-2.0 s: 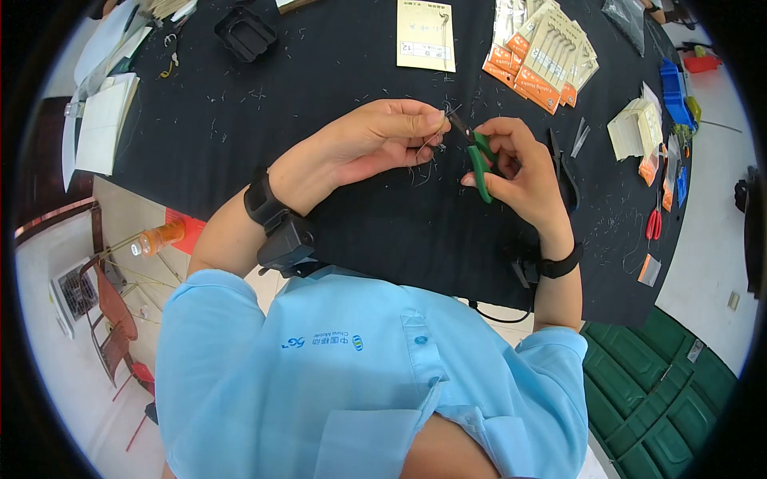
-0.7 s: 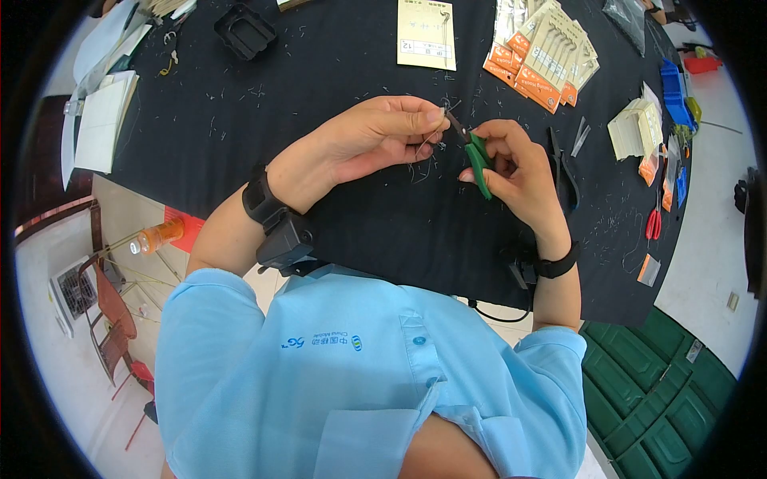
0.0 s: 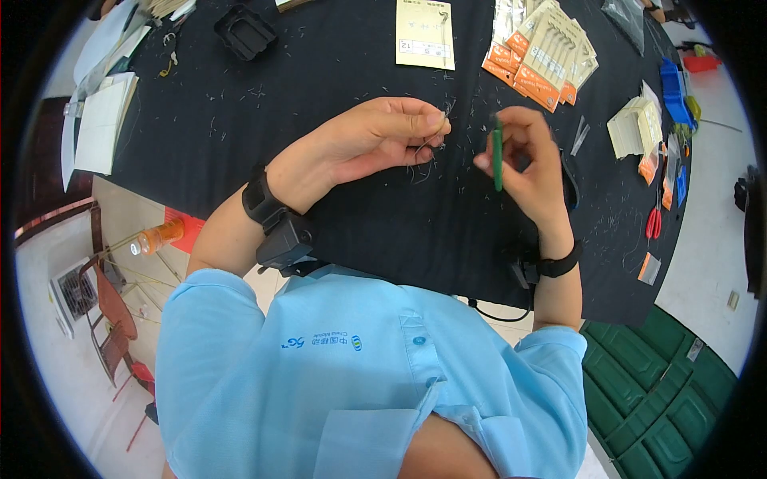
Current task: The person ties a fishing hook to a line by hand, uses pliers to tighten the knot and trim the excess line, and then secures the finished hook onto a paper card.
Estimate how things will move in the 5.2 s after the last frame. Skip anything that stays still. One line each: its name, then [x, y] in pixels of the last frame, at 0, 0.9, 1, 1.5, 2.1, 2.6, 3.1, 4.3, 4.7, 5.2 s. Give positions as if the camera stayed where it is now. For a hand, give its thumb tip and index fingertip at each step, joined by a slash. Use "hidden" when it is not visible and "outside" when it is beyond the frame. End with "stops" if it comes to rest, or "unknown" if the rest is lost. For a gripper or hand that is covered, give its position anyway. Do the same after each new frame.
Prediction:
green-handled scissors: [497, 144] [499, 135] [496, 135] [493, 151] [473, 153] [471, 152] [471, 152] [474, 156] [471, 160] [471, 162]
fishing hook with line: [446, 115] [458, 141] [458, 141] [448, 117] [447, 115] [447, 117] [446, 117] [442, 118] [444, 120] [444, 124]
left hand: [438, 115]/[437, 128] [454, 141]/[447, 157] [454, 138]/[447, 155] [434, 120]/[445, 133] [432, 112]/[444, 128] [434, 119]/[439, 132] [433, 119]/[439, 132] [437, 120]/[447, 132] [434, 123]/[440, 137] [436, 129]/[444, 141]
right hand: [472, 164]/[490, 125] [468, 151]/[495, 111] [465, 152]/[492, 112] [467, 170]/[494, 116] [459, 185]/[478, 136] [455, 186]/[476, 139] [456, 181]/[475, 138] [462, 194]/[474, 143] [461, 199]/[470, 149] [462, 200]/[469, 152]

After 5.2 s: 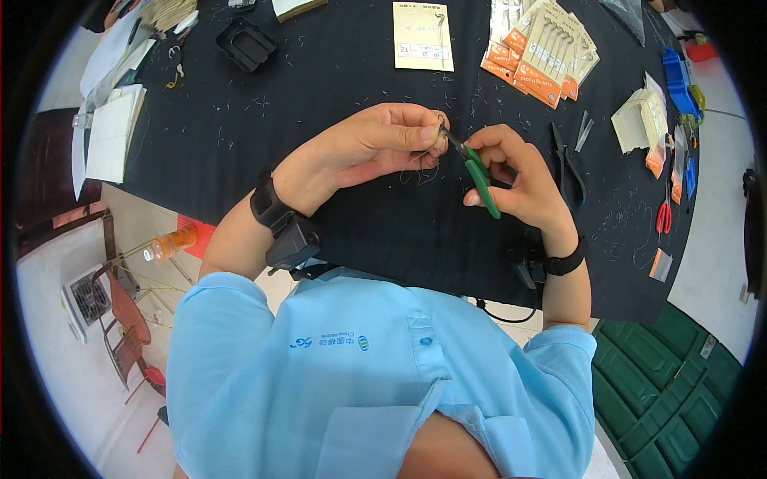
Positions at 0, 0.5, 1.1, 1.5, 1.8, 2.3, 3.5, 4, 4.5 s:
green-handled scissors: [472, 162] [473, 161] [471, 156] [489, 140] [513, 123] [536, 129] stops
fishing hook with line: [440, 125] [440, 125] [439, 121] [437, 117] [444, 108] [440, 104] [439, 92] [445, 91] [437, 96]
left hand: [431, 130]/[440, 142] [431, 129]/[440, 141] [427, 122]/[442, 132] [428, 120]/[431, 135] [432, 107]/[441, 116] [432, 106]/[437, 108] [427, 105]/[432, 90] [432, 104]/[435, 90] [422, 102]/[423, 97]
right hand: [462, 199]/[469, 152] [463, 197]/[470, 154] [462, 188]/[472, 149] [475, 169]/[489, 137] [507, 138]/[521, 123] [507, 123]/[505, 111] [457, 93]/[440, 97] [459, 92]/[448, 94] [450, 98]/[444, 96]

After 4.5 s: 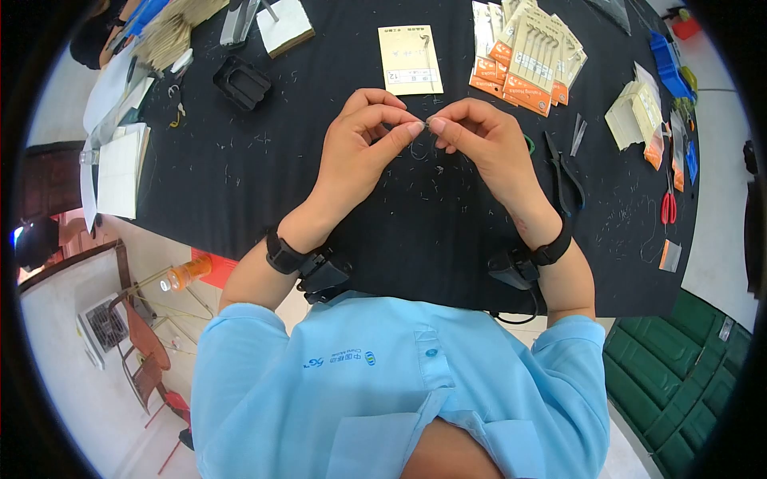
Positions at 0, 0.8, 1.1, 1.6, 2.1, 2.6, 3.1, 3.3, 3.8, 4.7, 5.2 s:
right hand: [438, 125]/[433, 123] [440, 130]/[429, 134] [440, 128]/[430, 132] [438, 129]/[430, 134] [432, 137]/[429, 137] [436, 132]/[428, 133] [435, 132]/[428, 131] [435, 132]/[428, 132] [444, 127]/[432, 131] [441, 136]/[435, 136] [437, 143]/[430, 144]

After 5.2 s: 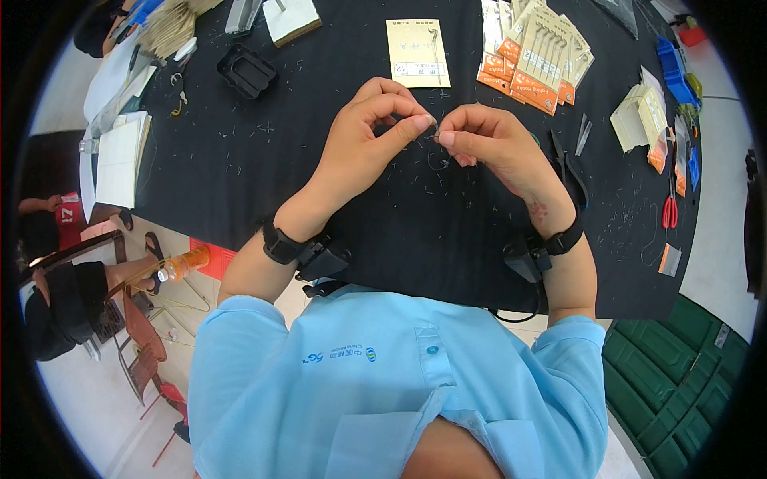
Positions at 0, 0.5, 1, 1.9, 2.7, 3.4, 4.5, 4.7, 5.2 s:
green-handled scissors: [535, 139] [535, 139] [535, 139] [535, 139] [535, 139] [535, 139] [535, 139] [535, 139] [456, 176]
fishing hook with line: [436, 127] [431, 122] [427, 121] hidden hidden [445, 124] [430, 116] [419, 105] [421, 105]
left hand: [425, 125]/[426, 123] [418, 121]/[413, 122] [416, 122]/[411, 126] [431, 134]/[435, 126] [436, 133]/[436, 131] [434, 135]/[437, 133] [420, 121]/[424, 118] [410, 107]/[415, 103] [410, 111]/[415, 104]
right hand: [445, 136]/[438, 138] [441, 134]/[437, 135] [453, 129]/[453, 118] [447, 124]/[445, 138] [457, 124]/[456, 119] [462, 115]/[460, 114] [512, 152]/[505, 130] [455, 198]/[456, 175] [481, 198]/[475, 165]

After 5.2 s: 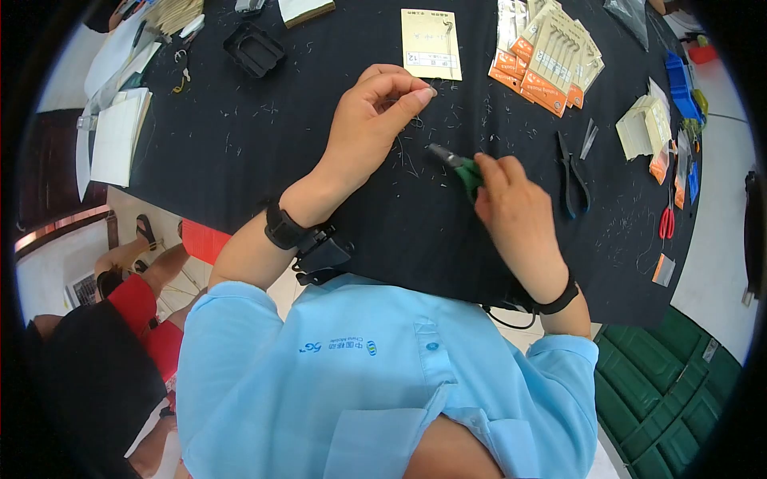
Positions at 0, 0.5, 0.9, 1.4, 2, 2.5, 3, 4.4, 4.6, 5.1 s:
green-handled scissors: [464, 169] [483, 148] [476, 150] [472, 149] [472, 149] [473, 148] [472, 147] [467, 149] stops
fishing hook with line: [434, 93] [441, 104] [447, 108] stops
left hand: [423, 98]/[428, 92] [432, 107]/[435, 106] [436, 116]/[439, 109] [437, 119]/[440, 112] [437, 120]/[440, 112] [439, 120]/[441, 112] [436, 117]/[435, 109] [436, 120]/[438, 113] stops
right hand: [486, 193]/[483, 159] [480, 177]/[492, 141] [467, 178]/[484, 145] [465, 177]/[484, 144] [466, 177]/[482, 143] [471, 174]/[482, 143] [467, 176]/[480, 142] [458, 178]/[473, 145] stops

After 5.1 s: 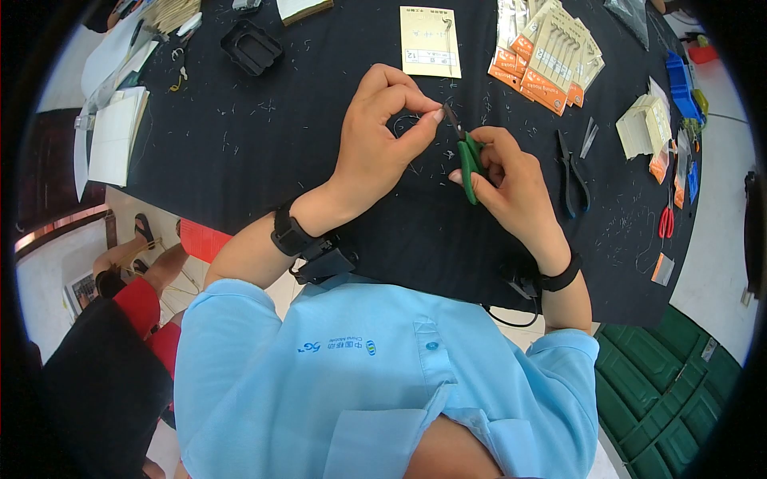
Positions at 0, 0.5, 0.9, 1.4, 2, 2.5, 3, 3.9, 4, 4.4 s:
green-handled scissors: [465, 147] [465, 148] [466, 145] [466, 149] [469, 146] [470, 146] [469, 145] [491, 145] [491, 147] hidden
fishing hook with line: [442, 110] [445, 109] [441, 108] [442, 106] [445, 108] [445, 108] [444, 108] [405, 51] [404, 47] [426, 11]
left hand: [435, 119]/[432, 113] [432, 117]/[433, 112] [434, 118]/[430, 111] [434, 115]/[433, 108] [438, 117]/[437, 109] [437, 117]/[436, 109] [435, 117]/[436, 109] [392, 67]/[408, 56] [389, 61]/[410, 51] [401, 23]/[429, 22]
right hand: [461, 177]/[472, 144] [462, 177]/[470, 143] [462, 174]/[477, 142] [461, 177]/[475, 145] [463, 173]/[479, 143] [466, 173]/[479, 140] [462, 172]/[477, 140] [507, 160]/[514, 156] [507, 152]/[511, 147] [422, 143]/[408, 128]

